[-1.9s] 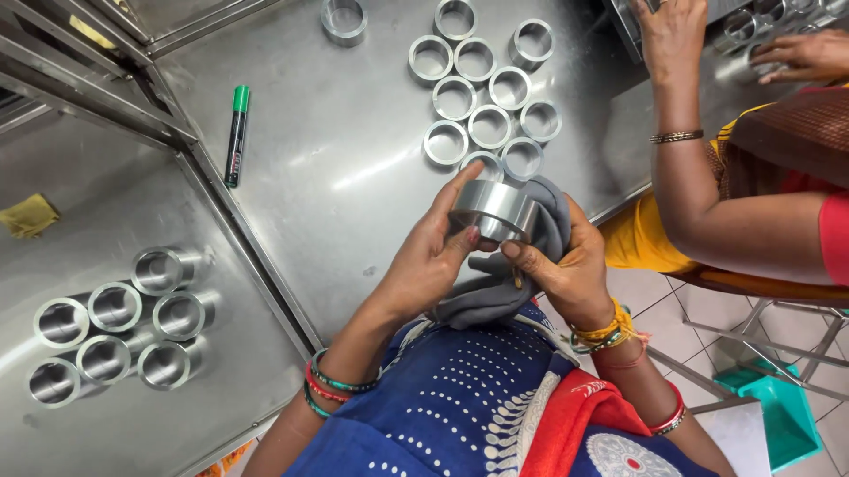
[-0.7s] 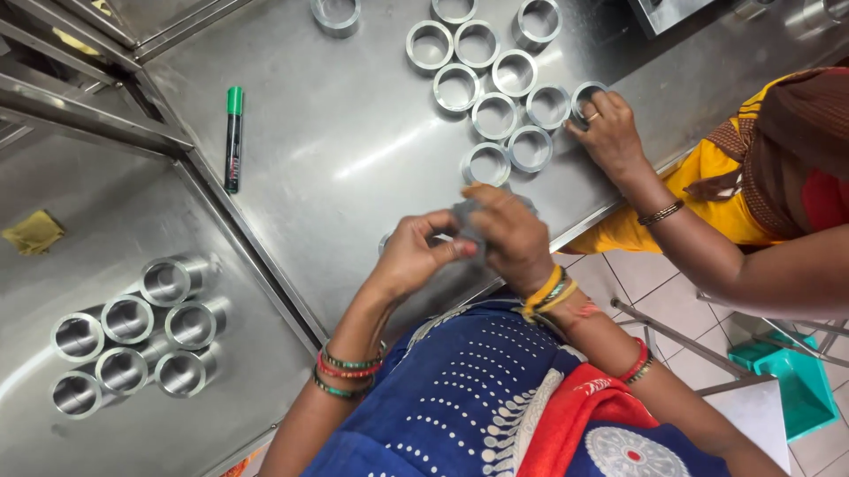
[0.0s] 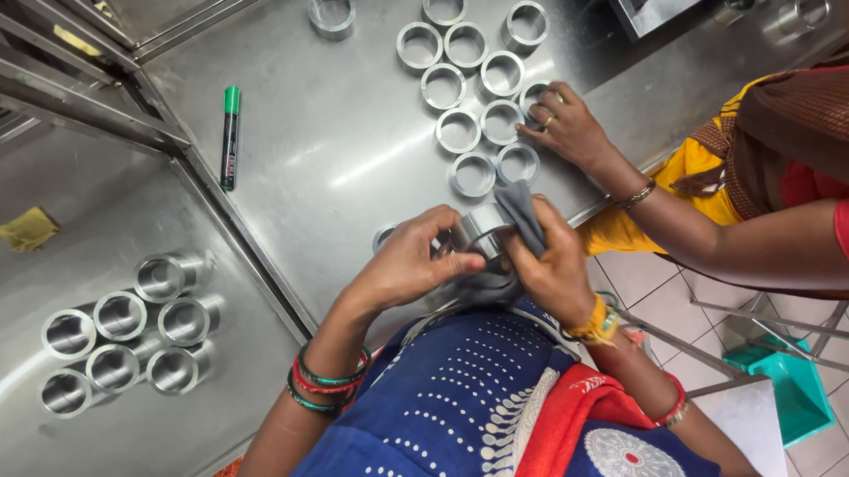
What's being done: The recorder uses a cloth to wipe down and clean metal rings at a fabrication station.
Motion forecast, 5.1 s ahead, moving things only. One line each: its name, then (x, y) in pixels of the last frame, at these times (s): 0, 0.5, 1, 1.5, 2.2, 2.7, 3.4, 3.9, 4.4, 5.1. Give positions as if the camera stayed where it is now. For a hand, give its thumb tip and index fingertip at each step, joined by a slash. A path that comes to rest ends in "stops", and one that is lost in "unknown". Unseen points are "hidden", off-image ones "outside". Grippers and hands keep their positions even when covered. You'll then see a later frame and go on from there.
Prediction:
grey cloth: (517, 232) (477, 264) (477, 273) (505, 218) (516, 242) (461, 275) (502, 210) (485, 271) (510, 264) (482, 252)
short steel ring: (483, 232) (474, 230) (425, 258) stops
short steel ring: (472, 175) (472, 175) (473, 190) (514, 223) (472, 212) (434, 221) (372, 224) stops
short steel ring: (458, 131) (458, 131) (458, 131) (458, 131) (458, 131) (458, 131) (515, 228) (504, 240) (479, 218) (459, 202)
left hand: (481, 262)/(476, 239) (430, 224)/(453, 183) (461, 209)/(468, 201) (490, 258)/(490, 244) (463, 236)/(461, 211) (421, 194)/(438, 155) (504, 257)/(503, 241) (499, 276)/(497, 251) (471, 235)/(482, 183) (431, 219)/(451, 165)
right hand: (506, 238)/(498, 206) (480, 257)/(481, 231) (488, 282)/(469, 260) (502, 234)/(483, 196) (493, 239)/(496, 195) (457, 247)/(436, 223) (505, 225)/(508, 198) (499, 241)/(488, 213) (493, 248)/(499, 215) (479, 226)/(482, 191)

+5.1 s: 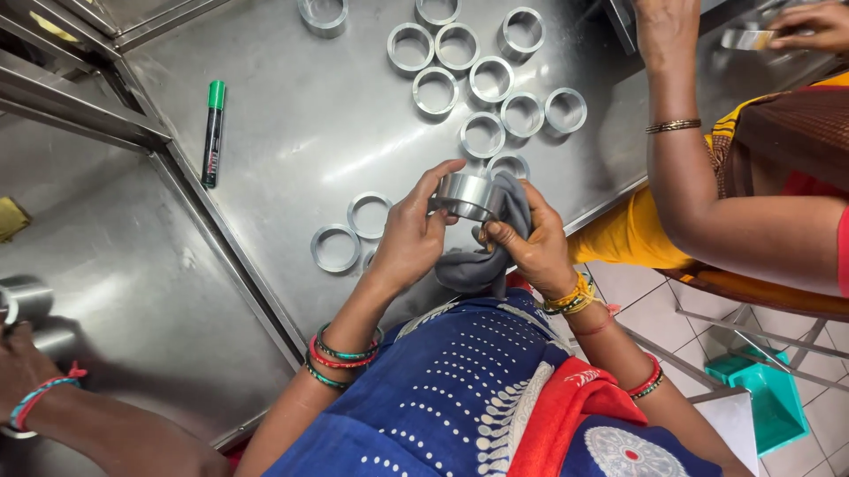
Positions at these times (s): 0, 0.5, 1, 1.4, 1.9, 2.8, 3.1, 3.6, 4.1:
grey cloth: (488, 252) (493, 228) (404, 142) (389, 129) (508, 276) (509, 282) (523, 290) (529, 287) (534, 283)
short steel ring: (334, 248) (334, 248) (334, 248) (334, 248) (288, 222) (276, 198) (227, 216) (219, 212) (218, 252)
short steel ring: (470, 197) (460, 193) (322, 19) outside stops
left hand: (437, 216)/(460, 162) (465, 197)/(472, 160) (374, 256)/(378, 216) (357, 276)/(368, 240) (278, 218)/(275, 180) (299, 227)/(284, 173) (333, 228)/(291, 202) (245, 195)/(192, 186) (275, 219)/(259, 206)
right hand: (487, 225)/(490, 190) (472, 226)/(481, 182) (347, 64)/(346, 33) (339, 47)/(344, 2) (498, 254)/(503, 244) (497, 291)/(499, 273) (519, 290)/(518, 268) (523, 288)/(520, 268) (526, 284)/(527, 266)

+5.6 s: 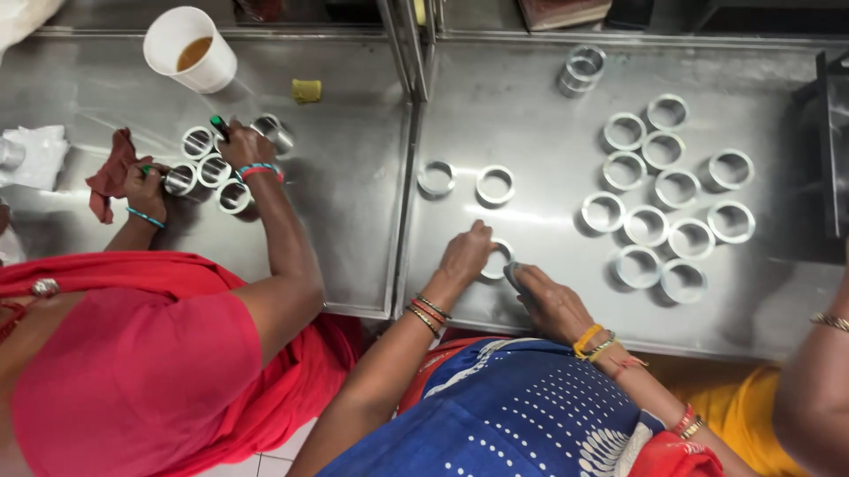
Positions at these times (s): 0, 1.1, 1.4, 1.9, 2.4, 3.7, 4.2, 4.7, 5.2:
grey cloth: (517, 281) (572, 293) (601, 305) (656, 318) (657, 323) (661, 322) (597, 295) (585, 287) (590, 291)
short steel ring: (435, 179) (435, 179) (435, 179) (435, 179) (435, 179) (435, 179) (467, 198) (494, 157) (500, 119)
short steel ring: (494, 258) (504, 177) (511, 164) (531, 163) (542, 160) (564, 65) (536, 63) stops
left hand: (493, 244)/(487, 239) (519, 220)/(512, 170) (529, 205)/(509, 156) (510, 188)/(551, 153) (498, 176)/(562, 149) (565, 134)/(543, 75) (470, 236)/(469, 190) (460, 167)/(501, 147) (438, 132)/(547, 126)
right hand: (523, 298)/(516, 274) (569, 278)/(575, 259) (604, 275)/(606, 256) (672, 280)/(678, 262) (666, 289)/(670, 272) (665, 300)/(669, 289) (600, 276)/(601, 262) (580, 276)/(580, 261) (591, 279)/(589, 264)

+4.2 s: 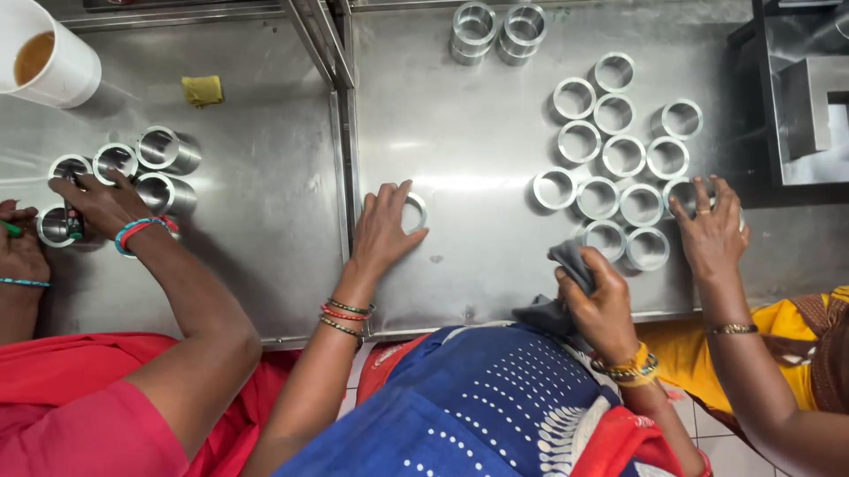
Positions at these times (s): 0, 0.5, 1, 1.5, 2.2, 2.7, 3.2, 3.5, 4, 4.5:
grey cloth: (560, 291) (547, 287) (552, 289) (550, 292) (557, 298) (553, 307) (551, 304) (543, 297) stops
short steel ring: (407, 212) (427, 196) (425, 175) (420, 144) (269, 238) (184, 229) stops
polished steel ring: (146, 253) (146, 253) (146, 253) (146, 253) (146, 253) (146, 253) (175, 259) (253, 250) (310, 200) (300, 208)
left hand: (419, 237)/(410, 187) (392, 182)/(437, 143) (357, 147)/(484, 120) (384, 121)/(445, 130) (325, 232)/(288, 209) (374, 203)/(361, 191) (220, 257)/(204, 260) (297, 236)/(259, 248) (352, 199)/(283, 171) (245, 206)/(215, 192)
right hand: (560, 272)/(559, 256) (540, 275)/(538, 258) (551, 275)/(548, 259) (545, 276)/(544, 259) (552, 282)/(552, 264) (550, 295)/(548, 275) (546, 292)/(543, 273) (540, 285)/(539, 269) (534, 288)/(533, 271) (544, 289)/(541, 272)

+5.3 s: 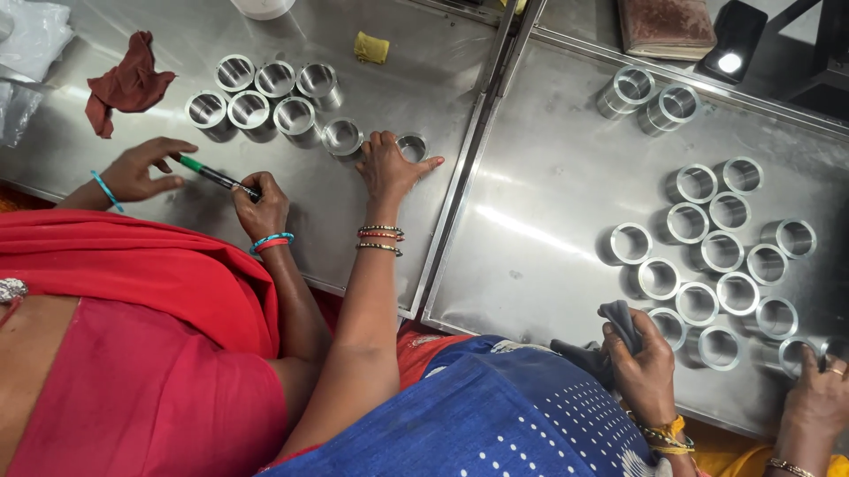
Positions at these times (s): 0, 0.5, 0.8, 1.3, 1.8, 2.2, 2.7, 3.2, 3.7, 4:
grey cloth: (605, 342) (610, 343) (607, 341) (607, 339) (612, 340) (615, 337) (612, 327) (608, 321) (617, 329) (618, 332)
polished steel ring: (411, 148) (391, 161) stops
tall polished steel ring: (293, 117) (290, 128) (281, 162) (267, 169) stops
tall polished steel ring: (248, 110) (248, 110) (248, 110) (248, 110) (235, 149) (243, 150) (217, 156) stops
tall polished steel ring: (207, 109) (207, 109) (207, 109) (207, 109) (207, 109) (207, 109) (173, 128) (192, 144) hidden hidden
tall polished steel ring: (235, 73) (235, 73) (235, 73) (235, 73) (235, 73) (235, 73) (235, 73) (235, 73) (235, 73) (178, 113)
left hand: (443, 163)/(399, 145) (309, 157)/(293, 140) (318, 164)/(278, 161) (276, 141)/(224, 134) (276, 164)/(260, 160) (283, 174)/(215, 130) (210, 165)/(186, 136) (230, 155)/(181, 149) (230, 145)/(188, 84) (214, 151)/(195, 97)

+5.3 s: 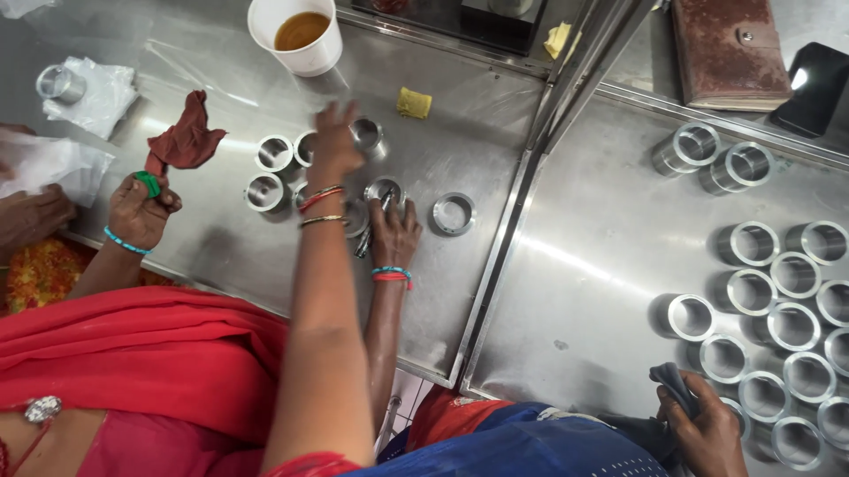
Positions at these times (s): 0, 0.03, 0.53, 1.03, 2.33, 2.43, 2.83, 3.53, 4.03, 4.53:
grey cloth: (666, 400) (664, 399) (670, 401) (669, 410) outside outside outside (754, 417) (701, 440) (789, 468)
short steel ring: (728, 420) (728, 420) (728, 420) (728, 420) (753, 413) (770, 418) (691, 345) outside outside outside
left hand: (348, 155)/(349, 104) (359, 157)/(364, 103) (312, 119)/(288, 97) (298, 150)/(264, 147) (653, 378)/(671, 383) (643, 407)/(667, 415) (613, 354)/(615, 349) (741, 445)/(734, 438) (750, 457)/(755, 438) (761, 393)/(795, 377)
right hand: (662, 395)/(662, 374) (661, 394)/(661, 374) (668, 398)/(670, 377) (666, 407)/(668, 384) outside/(746, 468) outside/(756, 467) (752, 465)/(779, 455) (750, 450)/(771, 401) (737, 427)/(756, 398) (795, 445)/(839, 430)

